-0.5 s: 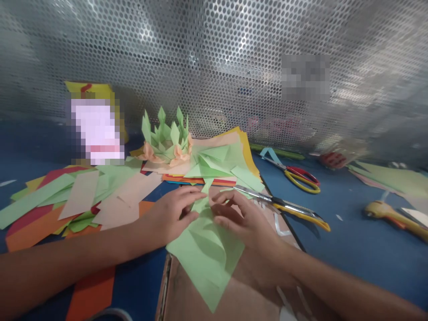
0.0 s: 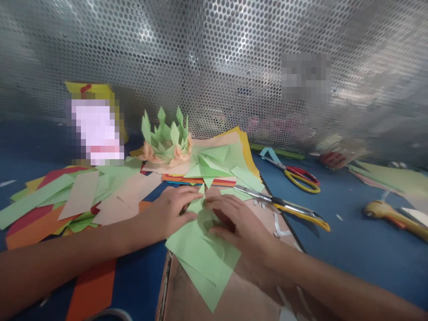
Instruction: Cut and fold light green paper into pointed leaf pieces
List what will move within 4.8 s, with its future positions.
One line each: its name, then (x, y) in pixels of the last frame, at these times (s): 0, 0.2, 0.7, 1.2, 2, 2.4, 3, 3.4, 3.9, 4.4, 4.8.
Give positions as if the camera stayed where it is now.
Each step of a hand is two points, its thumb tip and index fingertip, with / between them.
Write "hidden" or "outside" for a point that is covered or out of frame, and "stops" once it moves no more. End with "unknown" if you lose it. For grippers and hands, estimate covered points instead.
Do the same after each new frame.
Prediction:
light green paper folded into a triangle: (199, 239) (199, 239) (198, 239) (199, 236) (202, 241) (204, 240) (201, 241) (201, 242) (215, 215) (198, 243) (201, 243)
left hand: (193, 212)/(203, 199) (195, 212)/(204, 197) (196, 214)/(202, 199) (196, 212)/(200, 202) (198, 236)/(209, 215) (209, 295)/(216, 239) (202, 231)/(205, 197) (194, 226)/(218, 219) (193, 195)/(200, 198) (193, 220)/(197, 233) (191, 244)/(201, 229)
right hand: (211, 231)/(206, 215) (212, 228)/(207, 217) (213, 234)/(218, 231) (222, 254)/(231, 263) (225, 258)/(235, 268) (227, 258)/(235, 269) (225, 274)/(236, 276) (221, 259)/(220, 239) (233, 228)/(229, 206) (219, 256)/(205, 253) (220, 258)/(215, 261)

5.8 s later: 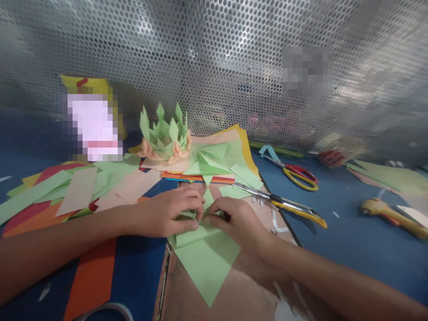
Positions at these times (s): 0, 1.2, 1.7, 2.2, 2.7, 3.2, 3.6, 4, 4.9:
light green paper folded into a triangle: (199, 227) (201, 228) (203, 226) (199, 226) (200, 229) (204, 226) (206, 216) (207, 218) (209, 220)
yellow and black utility knife: (284, 203) (284, 203) (284, 203) (284, 203) (284, 203) (284, 203) (284, 203) (286, 206) (267, 223)
left hand: (198, 226)/(197, 224) (194, 240)/(194, 233) (189, 237)/(209, 239) (176, 233)/(185, 261) (188, 228)/(196, 237) (192, 239)/(204, 236) (190, 241)/(206, 238) (189, 242)/(205, 236) (189, 238)/(201, 232)
right hand: (209, 217)/(210, 221) (206, 218)/(208, 218) (207, 219)/(208, 220) (205, 219)/(208, 219) (205, 219)/(207, 218) (206, 219)/(210, 216) (217, 226)/(217, 204) (241, 219)/(234, 202) (262, 223)/(246, 220)

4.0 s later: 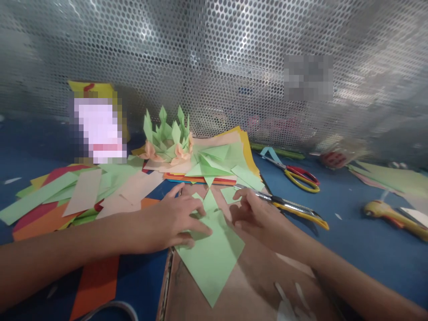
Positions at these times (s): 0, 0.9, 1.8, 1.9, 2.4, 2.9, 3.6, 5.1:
light green paper folded into a triangle: (210, 218) (212, 221) (210, 223) (210, 223) (208, 226) (207, 228) (203, 229) (206, 222)
yellow and black utility knife: (286, 206) (268, 223) (261, 223) (261, 223) (253, 226) (246, 230) (234, 237) (269, 209)
left hand: (192, 241)/(208, 236) (193, 238)/(204, 232) (196, 244)/(219, 223) (195, 245)/(220, 223) (195, 251)/(220, 222) (193, 255)/(223, 223) (189, 265)/(218, 221) (198, 253)/(215, 221)
right hand: (243, 220)/(236, 203) (264, 224)/(248, 221) (261, 229)/(244, 230) (260, 230)/(242, 230) (252, 234)/(234, 232) (249, 238)/(228, 236) (239, 249)/(219, 243) (271, 213)/(261, 203)

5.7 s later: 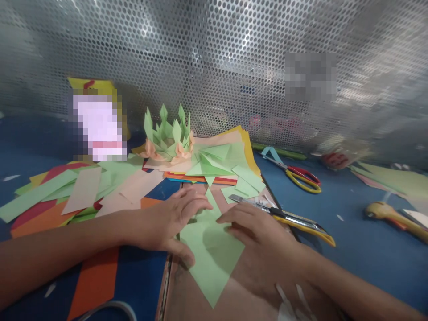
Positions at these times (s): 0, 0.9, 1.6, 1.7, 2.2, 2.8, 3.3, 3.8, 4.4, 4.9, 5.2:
light green paper folded into a triangle: (206, 223) (199, 228) (219, 165) (215, 170) stops
light green paper sheet with a small tear: (213, 263) (213, 263) (213, 263) (213, 263) (208, 252) (205, 257) (199, 267) (210, 249) (195, 252) (193, 258) (207, 234)
left hand: (196, 264)/(214, 212) (194, 273)/(207, 214) (203, 224)/(203, 190) (203, 225)/(205, 190) (200, 224)/(213, 196) (209, 252)/(217, 205) (213, 249)/(222, 217) (208, 216)/(217, 211) (208, 224)/(207, 216) (216, 222)/(208, 227) (214, 205)/(205, 211)
right hand: (231, 227)/(221, 223) (220, 235)/(209, 225) (241, 176)/(230, 163) (231, 200)/(217, 183) (231, 291)/(213, 262) (227, 269)/(212, 261) (234, 254)/(221, 246) (235, 260)/(233, 209) (231, 242)/(227, 240) (215, 233)/(231, 231) (233, 217)/(214, 199)

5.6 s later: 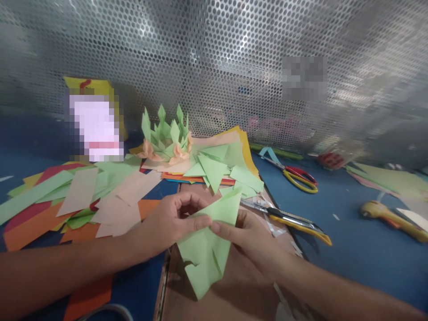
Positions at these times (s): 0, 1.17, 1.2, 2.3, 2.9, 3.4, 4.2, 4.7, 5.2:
light green paper sheet with a small tear: (209, 241) (209, 244) (209, 244) (204, 253) (201, 263) stops
left hand: (214, 218)/(206, 215) (214, 220)/(211, 209) (214, 220)/(211, 208) (203, 223)/(194, 219) (196, 229)/(208, 233) (201, 232)/(196, 246) (201, 231)/(201, 237) (201, 236)/(208, 227) (201, 235)/(208, 224)
right hand: (213, 226)/(207, 218) (212, 227)/(207, 217) (212, 227)/(206, 218) (220, 200)/(219, 191) (220, 212)/(217, 195) (219, 210)/(216, 197) (218, 216)/(214, 215) (218, 219)/(214, 211) (222, 213)/(215, 210)

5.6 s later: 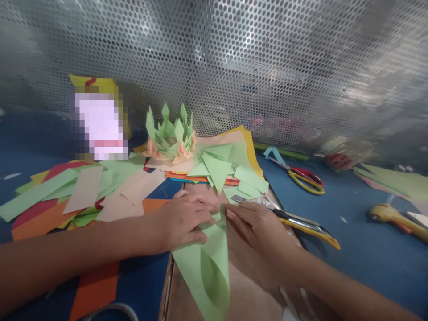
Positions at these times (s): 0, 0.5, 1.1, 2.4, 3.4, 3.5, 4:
left hand: (208, 238)/(214, 225) (211, 238)/(214, 225) (210, 238)/(217, 227) (210, 238)/(221, 235) (210, 237)/(218, 236) (210, 238)/(218, 236) (210, 243)/(216, 239)
right hand: (232, 212)/(224, 214) (227, 218)/(222, 212) (226, 223)/(222, 216) (226, 222)/(222, 217) (230, 214)/(220, 216) (229, 218)/(220, 217) (238, 252)/(235, 258)

